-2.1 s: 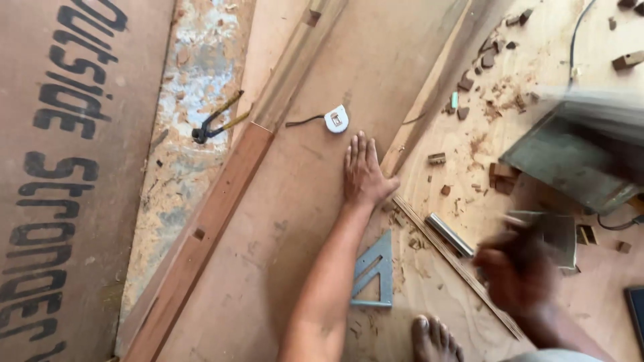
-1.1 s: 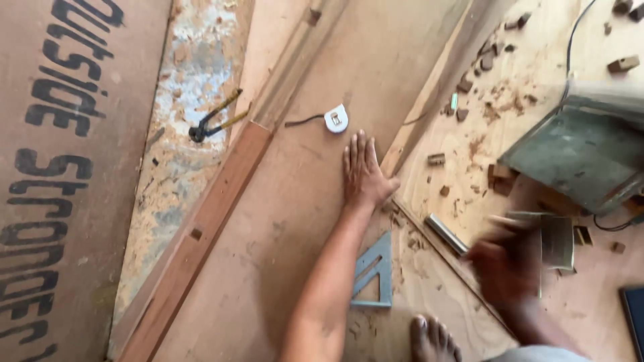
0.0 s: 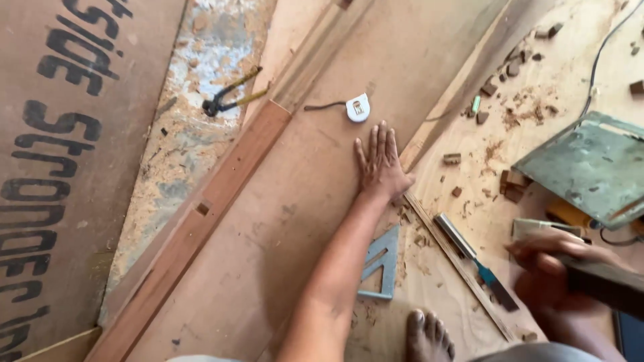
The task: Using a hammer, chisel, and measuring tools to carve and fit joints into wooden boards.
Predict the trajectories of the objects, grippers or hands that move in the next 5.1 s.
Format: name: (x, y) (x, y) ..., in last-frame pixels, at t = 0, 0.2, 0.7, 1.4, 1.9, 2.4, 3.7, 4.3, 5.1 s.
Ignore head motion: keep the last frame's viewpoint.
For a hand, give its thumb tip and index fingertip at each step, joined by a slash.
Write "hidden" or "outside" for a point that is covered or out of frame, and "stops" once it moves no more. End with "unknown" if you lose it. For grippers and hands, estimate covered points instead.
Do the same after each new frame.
hammer with dark handle: (602, 284) (456, 184) (484, 194) (490, 209) (481, 227) (494, 197) (496, 136) (509, 118) (478, 150)
left hand: (414, 178)/(387, 128) (409, 179)/(386, 128) (498, 184)/(482, 154) (567, 258)/(550, 240) (524, 176)/(522, 187) (447, 100)/(452, 99) (459, 128)/(439, 86) (454, 128)/(437, 87) (450, 130)/(433, 89)
right hand: (481, 232)/(487, 228) (469, 232)/(479, 226) (471, 235)/(469, 239) (473, 239)/(471, 245) (471, 238)/(469, 248) (484, 239)/(483, 249) (491, 189)/(503, 181) (492, 175)/(501, 172) (482, 197)/(492, 186)

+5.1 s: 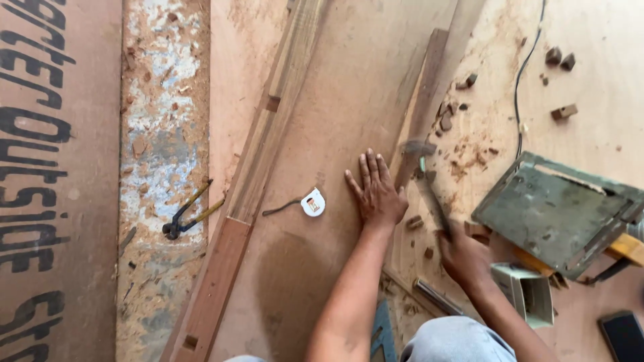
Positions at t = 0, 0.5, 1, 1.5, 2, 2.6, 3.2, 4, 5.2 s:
hammer with dark handle: (432, 194) (427, 194) (424, 194) (446, 192) (450, 180) (458, 181) (456, 180) (460, 172) (479, 162)
left hand: (402, 187)/(375, 153) (404, 186)/(376, 153) (402, 191)/(370, 153) (420, 125)/(385, 89) (370, 240)/(365, 187) (510, 290)/(508, 278) (502, 284)/(500, 279) (380, 269)/(391, 261) (400, 88)/(406, 78)
right hand: (447, 240)/(453, 228) (437, 237)/(448, 231) (436, 237)/(445, 229) (435, 226)/(434, 232) (437, 217)/(435, 218) (444, 218)/(445, 212) (444, 217)/(446, 211) (445, 209)/(444, 215) (455, 185)/(455, 192)

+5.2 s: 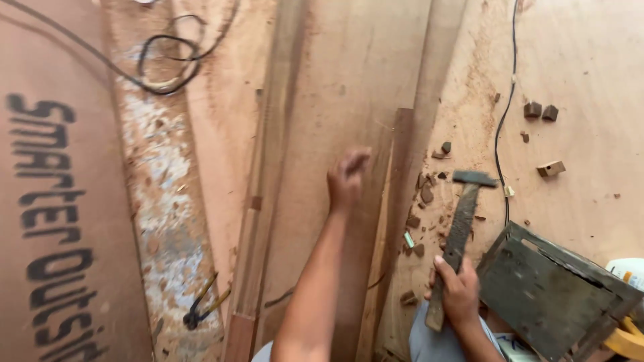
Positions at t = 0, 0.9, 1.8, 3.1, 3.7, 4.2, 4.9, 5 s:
hammer with dark handle: (460, 229) (411, 155) (415, 143) (409, 146) (412, 138) (417, 146) (460, 130) (536, 182)
small metal nail: (360, 161) (375, 115) (372, 125) stops
left hand: (363, 162)/(367, 153) (381, 129)/(376, 120) (390, 158)/(364, 133) (390, 156)/(363, 127) (388, 153)/(362, 127) (392, 157)/(365, 129) (385, 154)/(362, 126) (386, 152)/(362, 126)
right hand: (438, 260)/(441, 264) (428, 200)/(435, 171) (431, 193)/(444, 159) (425, 186)/(436, 166) (429, 179)/(438, 155) (433, 180)/(442, 161) (437, 180)/(454, 152) (455, 183)/(455, 180)

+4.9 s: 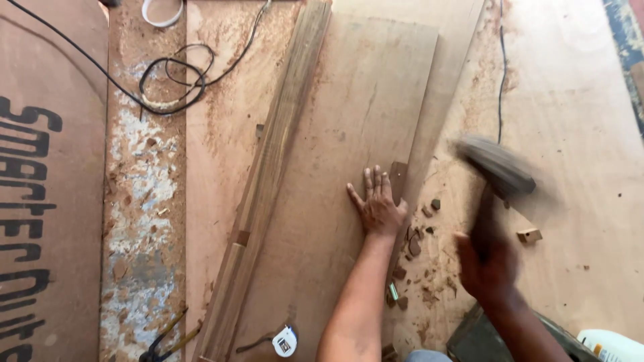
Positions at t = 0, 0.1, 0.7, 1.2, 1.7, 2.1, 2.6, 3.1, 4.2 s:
hammer with dark handle: (490, 201) (555, 265) (428, 203) (453, 232) (453, 263) stops
white and blue tape measure: (285, 342) (285, 342) (285, 342) (285, 342) (285, 342) (285, 342) (285, 342) (285, 342) outside
left hand: (399, 202)/(382, 171) (400, 201)/(381, 171) (401, 199)/(381, 169) (406, 208)/(380, 173) (396, 185)/(386, 146) (365, 359)/(340, 313) outside outside outside
right hand: (455, 242)/(475, 218) (469, 248)/(469, 244) (442, 239)/(454, 229) (434, 253)/(432, 260) (451, 237)/(455, 247) (461, 248)/(463, 250) outside outside outside

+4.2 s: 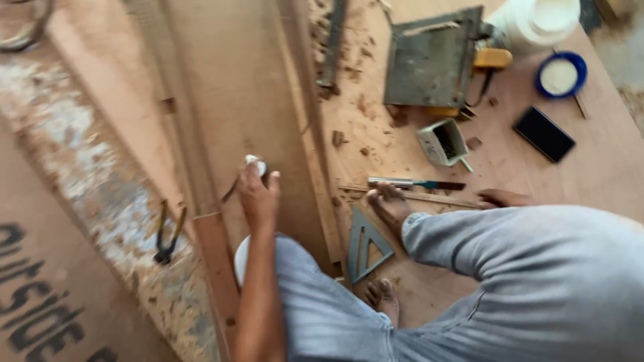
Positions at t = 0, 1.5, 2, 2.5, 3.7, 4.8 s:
white and blue tape measure: (256, 166) (292, 182) (304, 209) (302, 176) (296, 169) (291, 165)
light green pen: hidden (291, 125) outside outside (270, 36) (274, 38)
left hand: (275, 173)/(257, 161) (331, 202)/(253, 146) unknown
right hand: (598, 243)/(596, 224) (298, 164)/(292, 152) outside outside (267, 55)/(265, 58) (273, 56)/(266, 57)

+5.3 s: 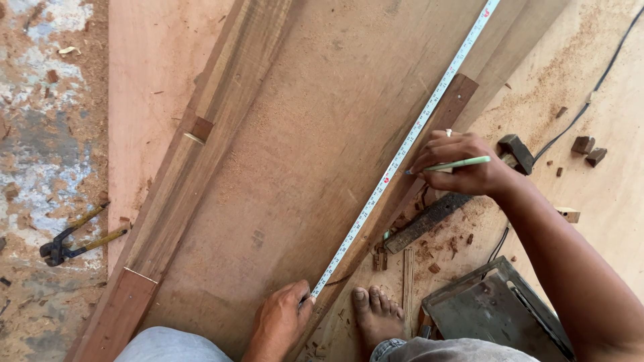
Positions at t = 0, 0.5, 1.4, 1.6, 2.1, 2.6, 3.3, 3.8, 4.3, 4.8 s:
white and blue tape measure: (306, 299) (307, 298) (308, 299) (308, 298) (305, 296) (284, 279) (274, 273) (268, 269) (264, 266) (269, 266)
light green pen: (452, 165) (430, 191) (439, 189) (495, 162) (529, 133) (529, 134) (524, 189) (525, 258) outside outside
left hand: (312, 299)/(302, 300) (313, 296)/(304, 296) (315, 297)/(306, 298) (315, 297)/(305, 299) (314, 291)/(305, 291) (294, 272)/(288, 272) (294, 263)/(275, 245) (291, 267)/(270, 238) (291, 266)/(283, 235) (274, 267)/(277, 251)
right hand: (424, 174)/(418, 176) (410, 202)/(396, 192) (417, 197)/(408, 196) (463, 171)/(460, 176) (505, 120)/(493, 120) (501, 117)/(492, 113) (526, 187)/(533, 185) (527, 268)/(529, 261) outside outside

